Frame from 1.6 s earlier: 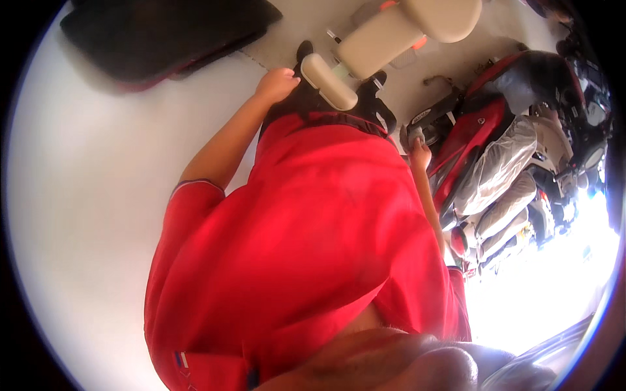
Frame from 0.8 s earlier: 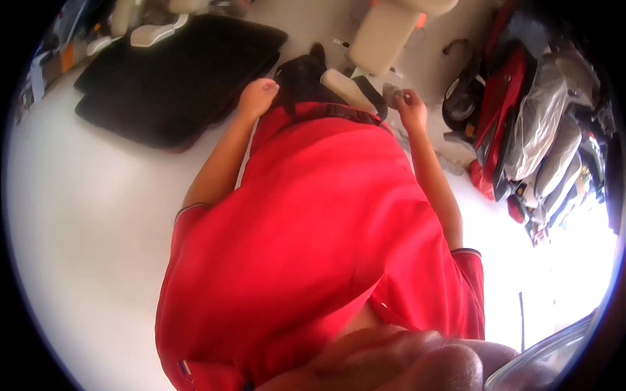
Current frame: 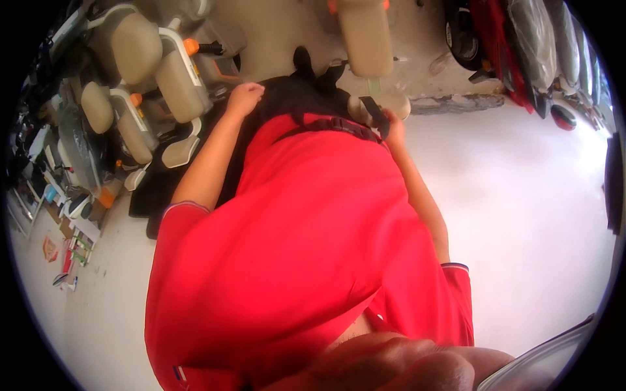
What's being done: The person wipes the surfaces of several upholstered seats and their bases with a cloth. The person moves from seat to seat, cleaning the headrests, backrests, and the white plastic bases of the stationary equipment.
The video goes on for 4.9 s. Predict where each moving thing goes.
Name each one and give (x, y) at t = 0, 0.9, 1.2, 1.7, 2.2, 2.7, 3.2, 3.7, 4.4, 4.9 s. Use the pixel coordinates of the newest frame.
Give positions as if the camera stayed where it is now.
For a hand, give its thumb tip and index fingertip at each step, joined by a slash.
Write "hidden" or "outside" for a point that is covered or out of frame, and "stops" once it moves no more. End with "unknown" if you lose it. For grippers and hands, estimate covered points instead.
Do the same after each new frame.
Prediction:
gray cleaning cloth: (363, 110) (369, 122) (359, 95) (334, 86) (363, 34) (362, 10) outside (372, 62) (376, 65) (368, 14)
left hand: (261, 90)/(261, 89) (237, 17)/(235, 16) outside unknown
right hand: (375, 116)/(380, 111) (371, 122)/(377, 123) (359, 97)/(365, 101) (343, 86)/(352, 92) (368, 35)/(372, 43) (363, 14)/(367, 20) outside (380, 61)/(382, 65) (376, 61)/(373, 65) (372, 22)/(367, 25)

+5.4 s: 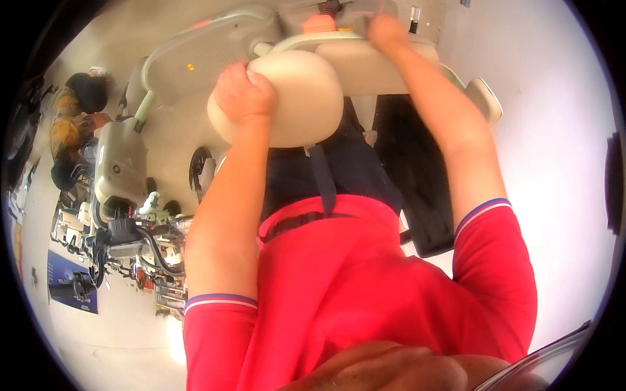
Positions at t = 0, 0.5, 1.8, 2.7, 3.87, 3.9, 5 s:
gray cleaning cloth: (364, 22) (348, 28) (362, 22) (354, 25) (357, 22) (356, 24) (401, 78)
left hand: (251, 71)/(245, 62) (253, 71)/(247, 62) (254, 65)/(249, 56) (249, 69)/(243, 61) (259, 71)/(253, 62) (259, 70)/(253, 61) (297, 48)/(292, 46)
right hand: (371, 23)/(374, 25) (360, 30)/(363, 28) (366, 23)/(373, 22) (359, 27)/(366, 25) (362, 28)/(368, 27) (361, 28)/(368, 27) (401, 83)/(403, 83)

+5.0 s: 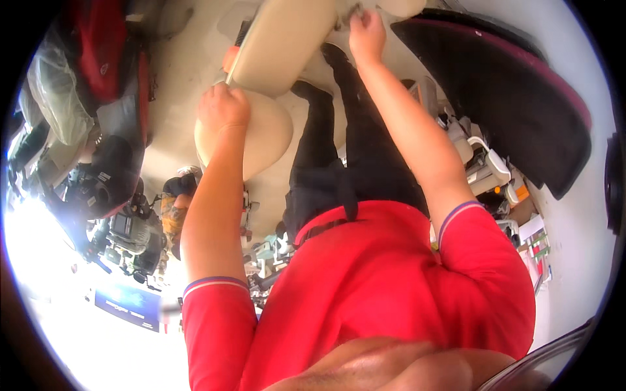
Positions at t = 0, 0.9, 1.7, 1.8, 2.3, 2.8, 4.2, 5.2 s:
gray cleaning cloth: (352, 15) outside outside outside outside outside (353, 19) outside
left hand: (229, 90)/(228, 90) (236, 86)/(233, 87) (257, 76)/(252, 79) (259, 76)/(254, 78) (263, 73)/(258, 75) (248, 83)/(245, 86) (270, 24)/(268, 27) (274, 21)/(274, 23)
right hand: (354, 18)/(362, 16) outside outside outside outside outside (353, 20)/(355, 21) outside

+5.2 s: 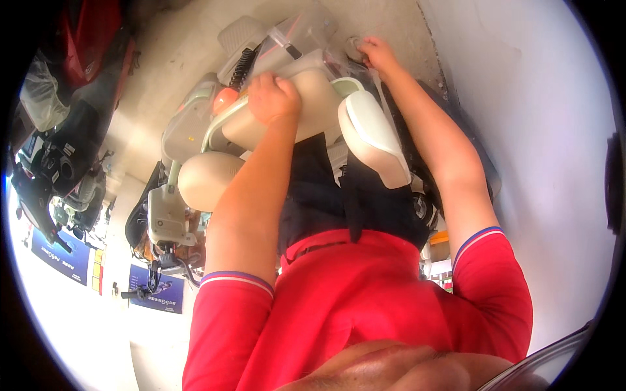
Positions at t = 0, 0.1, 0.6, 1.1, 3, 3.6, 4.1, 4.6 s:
gray cleaning cloth: (355, 47) (349, 62) (330, 11) (341, 59) hidden (403, 55) hidden (305, 114)
left hand: (278, 80)/(276, 78) (278, 79)/(277, 77) (277, 79)/(275, 77) (279, 78)/(276, 75) (283, 82)/(280, 78) (299, 76)/(295, 74) (296, 69)/(290, 66) (194, 158)/(187, 154)
right hand: (355, 43)/(355, 43) (353, 60)/(352, 59) outside (342, 59)/(342, 62) outside (389, 43)/(390, 44) outside (315, 105)/(302, 84)

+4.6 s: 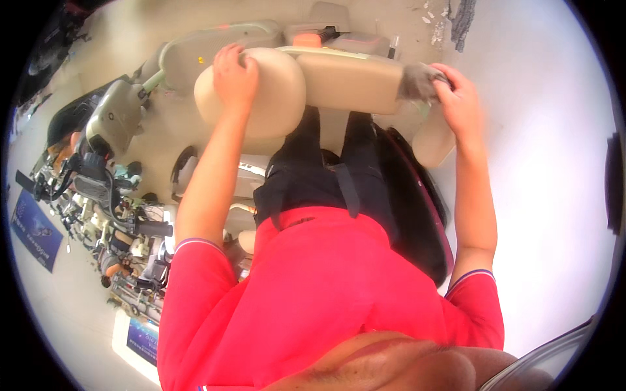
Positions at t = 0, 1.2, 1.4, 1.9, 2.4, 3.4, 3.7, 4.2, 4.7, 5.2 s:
gray cleaning cloth: (420, 82) (375, 44) (374, 18) (300, 30) outside (366, 51) (366, 46) (373, 39) (366, 45) (347, 37)
left hand: (252, 55)/(246, 47) (255, 74)/(247, 59) (256, 76)/(249, 60) (265, 75)/(259, 59) (266, 69)/(260, 53) (255, 75)/(248, 60) (253, 77)/(246, 61) (247, 85)/(238, 69) (251, 81)/(243, 66) (260, 74)/(253, 58)
right hand: (440, 80)/(433, 68) (377, 49)/(380, 49) (379, 14)/(376, 16) (329, 10)/(331, 17) outside/(376, 2) (366, 45)/(373, 46) (361, 44)/(367, 45) (378, 44)/(384, 48) (371, 49)/(375, 50) (349, 34)/(351, 34)

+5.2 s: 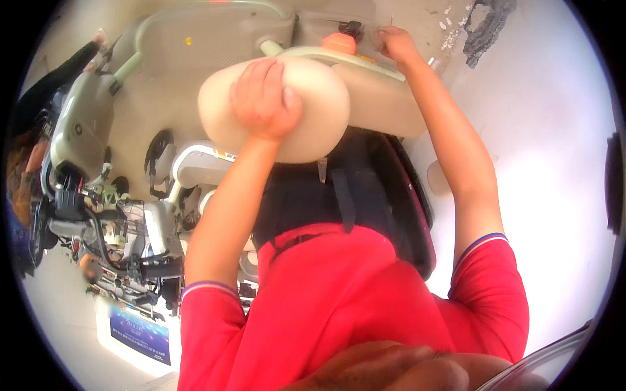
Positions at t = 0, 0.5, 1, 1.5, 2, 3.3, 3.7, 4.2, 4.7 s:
gray cleaning cloth: (372, 36) (379, 88) (371, 147) (351, 185) (344, 137) (337, 41) (309, 24) (356, 177) (437, 305)
left hand: (288, 86)/(281, 63) (291, 67)/(285, 47) (227, 91)/(224, 74) (350, 168)/(352, 155) (344, 132)/(329, 106) (324, 74)/(325, 58) (308, 34)/(294, 14) (368, 165)/(369, 153) (422, 332)/(420, 326)
right hand: (376, 34)/(375, 33) (391, 100)/(387, 92) (379, 157)/(374, 145) (366, 209)/(361, 191) (470, 179)/(492, 181) (465, 145)/(469, 147) stops

